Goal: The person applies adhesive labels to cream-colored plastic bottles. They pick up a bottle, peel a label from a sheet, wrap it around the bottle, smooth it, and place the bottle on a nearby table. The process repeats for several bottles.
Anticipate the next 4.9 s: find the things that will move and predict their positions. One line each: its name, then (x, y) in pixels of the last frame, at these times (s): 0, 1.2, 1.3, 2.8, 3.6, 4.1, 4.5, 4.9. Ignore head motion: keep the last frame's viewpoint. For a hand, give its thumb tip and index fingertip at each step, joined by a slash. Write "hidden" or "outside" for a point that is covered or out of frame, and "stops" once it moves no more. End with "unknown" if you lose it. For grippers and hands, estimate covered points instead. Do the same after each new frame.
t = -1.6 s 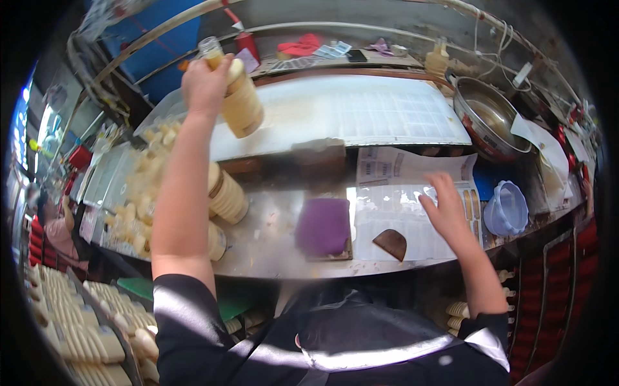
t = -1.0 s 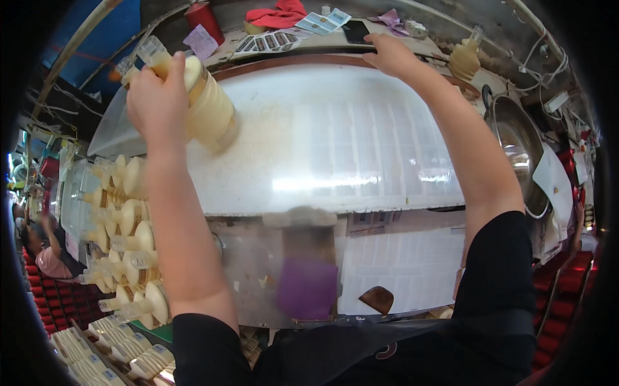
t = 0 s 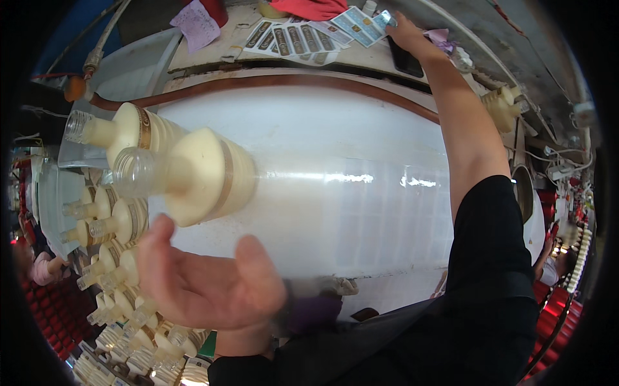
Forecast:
blue label sheet: (365, 25) (380, 185) (384, 190) (397, 62) (509, 216) (503, 230) hidden hidden
small blue label sheet piece: hidden (405, 200) (406, 207) (395, 25) stops
left hand: (221, 245)/(144, 234) (363, 191)/(357, 176) (366, 195)/(359, 179) (334, 238)/(333, 221) (396, 251)/(401, 233) (466, 240)/(468, 215) (377, 346)/(391, 332) (315, 308)/(311, 293)
right hand: (382, 26)/(395, 11) (404, 207)/(399, 193) (407, 203)/(399, 191) (422, 85)/(418, 81) (498, 231)/(498, 230) (507, 225)/(506, 222) (387, 303)/(391, 289) (370, 299)/(380, 294)

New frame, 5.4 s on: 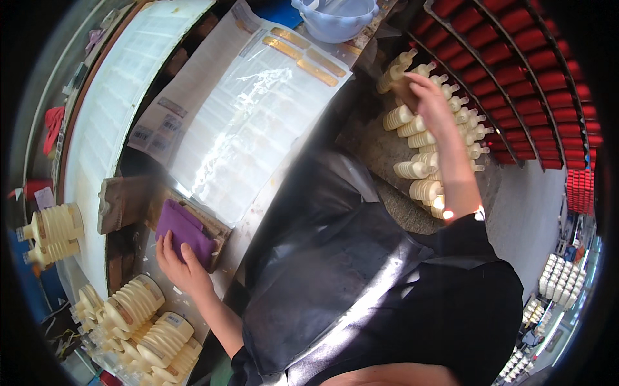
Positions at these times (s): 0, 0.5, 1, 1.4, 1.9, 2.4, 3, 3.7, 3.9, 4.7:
brown half-round scraper: (406, 94) (406, 131) (401, 130) (461, 133) (162, 225) (195, 223) (237, 134) (256, 143) (282, 124) hidden
cream ribbed bottle: hidden (398, 120) (394, 124) (400, 114) (165, 219) (166, 217) (159, 228) (161, 227) (159, 229) (152, 234)
left hand: (184, 243)/(167, 233) (189, 246)/(173, 239) (187, 243)/(171, 237) (216, 214)/(186, 195) (159, 239)/(123, 216) (149, 235)/(129, 225) (150, 250)/(131, 243) (159, 246)/(133, 243) (158, 248)/(132, 242) (157, 254)/(127, 254)
right hand: (413, 84)/(404, 76) (407, 114)/(412, 114) (405, 114)/(410, 115) (431, 98)/(435, 87) (112, 200)/(118, 165) (156, 212)/(153, 191) (214, 111)/(201, 103) (231, 119)/(217, 115) (261, 92)/(251, 84) (341, 100)/(333, 91)

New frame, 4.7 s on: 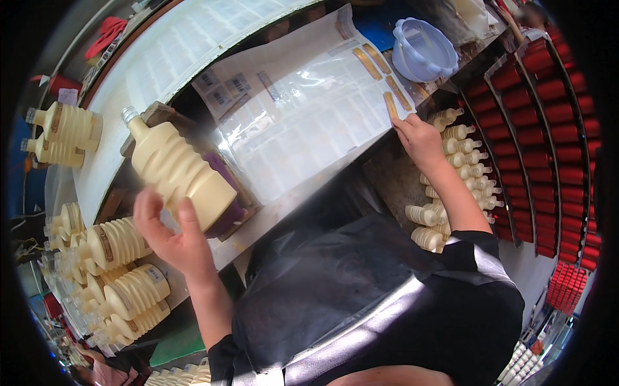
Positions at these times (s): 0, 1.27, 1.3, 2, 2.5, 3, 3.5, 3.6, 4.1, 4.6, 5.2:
brown half-round scraper: hidden (214, 158) (214, 158) (213, 159) (215, 161) (218, 158) (217, 155) (217, 155) (213, 158) (214, 158) (185, 122)
gold label strip: (392, 108) (148, 151) (149, 151) (150, 151) (154, 149) stops
left hand: (183, 198)/(149, 186) (139, 162)/(145, 171) (139, 162)/(145, 171) (131, 164)/(128, 163) (139, 153)/(146, 146) (145, 149)/(147, 145) (145, 149)/(147, 147) (146, 150)/(147, 147) (148, 148)/(149, 147) (148, 148)/(149, 147) (142, 154)/(148, 145)
right hand: (398, 129)/(395, 119) (167, 132)/(179, 134) (167, 132)/(179, 134) (168, 133)/(179, 130) (166, 136)/(171, 126) (168, 134)/(170, 127) (168, 126)/(166, 126) (168, 127)/(167, 126) (161, 131)/(168, 126) (164, 132)/(170, 127) (181, 114)/(181, 98)

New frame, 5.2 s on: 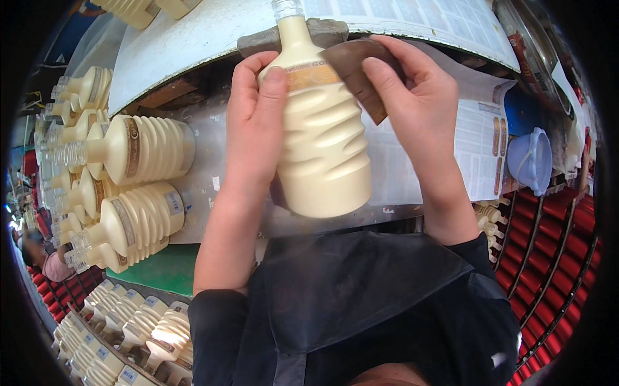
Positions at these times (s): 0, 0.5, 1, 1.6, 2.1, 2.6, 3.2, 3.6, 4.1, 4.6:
brown half-round scraper: (360, 73) (388, 128) (374, 128) (379, 130) (373, 133) (386, 66) (330, 73) (271, 86) (384, 74) (357, 195)
gold label strip: (308, 75) (312, 74) (306, 77) (316, 77) (316, 76) (315, 75) (318, 75) (302, 78) (312, 77) (295, 78)
left hand: (276, 65)/(277, 57) (256, 62)/(285, 55) (247, 62)/(286, 58) (276, 72)/(295, 59) (278, 64)/(297, 63) (230, 66)/(297, 53) (222, 71)/(299, 51) (214, 74)/(300, 53) (243, 74)/(282, 59) (267, 95)/(280, 72)
right hand: (369, 64)/(373, 43) (362, 48)/(346, 50) (340, 59)/(330, 57) (348, 59)/(336, 59) (337, 61)/(334, 61) (409, 42)/(395, 37) (290, 145)/(263, 124) (298, 95)/(275, 81) (400, 59)/(392, 42) (326, 142)/(347, 100)

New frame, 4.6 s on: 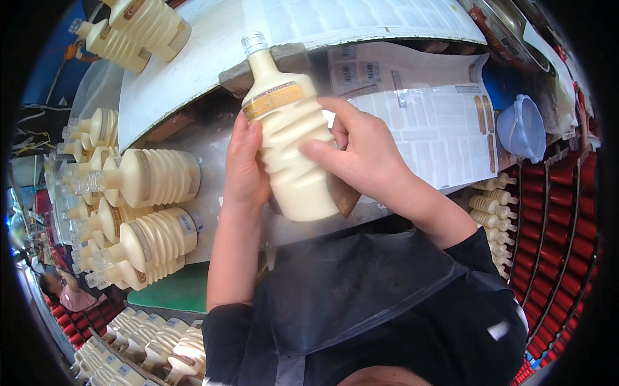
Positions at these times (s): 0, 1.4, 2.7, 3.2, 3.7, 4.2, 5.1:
brown half-round scraper: (344, 193) (270, 57) (255, 56) (273, 51) (296, 60) hidden hidden
cream ribbed bottle: (295, 145) (297, 145) (295, 149) (300, 152) (298, 146) (284, 121) (285, 146)
gold label strip: (273, 99) (276, 100) (264, 103) (270, 101) (273, 98) (278, 90) (260, 103)
left hand: (252, 118)/(261, 97) (306, 138)/(275, 109) (246, 110)/(269, 103) (295, 144)/(247, 101) (287, 151)/(243, 108) (284, 149)/(253, 114) (268, 155)/(227, 119)
right hand: (305, 149)/(323, 110) (278, 51)/(278, 20) (270, 64)/(272, 36) (283, 63)/(287, 36) (310, 58)/(309, 31) (241, 140)/(232, 129) (479, 68)/(479, 62)

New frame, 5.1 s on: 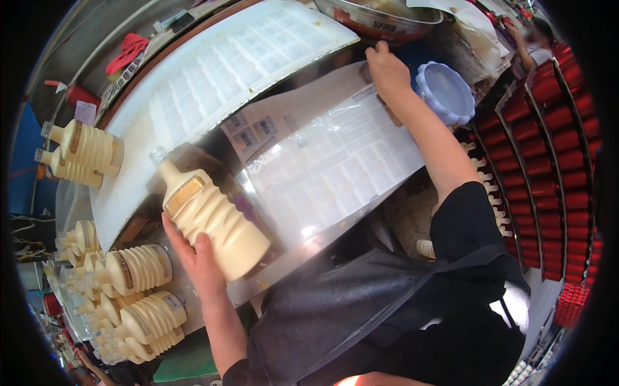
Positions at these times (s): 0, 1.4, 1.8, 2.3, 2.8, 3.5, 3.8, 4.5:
brown half-round scraper: hidden hidden hidden (302, 264) (307, 239) (306, 255) stops
clear label with gold emblem: hidden hidden (359, 13) (232, 253) (244, 239) stops
left hand: (201, 234)/(167, 214) (203, 236)/(168, 217) (199, 237)/(184, 218) (193, 278)/(196, 238) (223, 254)/(201, 235) (224, 256)/(199, 236) (220, 258)/(198, 236) (226, 256)/(198, 236)
right hand: (376, 65)/(373, 58) (396, 8)/(402, 8) outside (239, 238)/(245, 237) (261, 211)/(262, 209) (251, 237)/(252, 211) stops

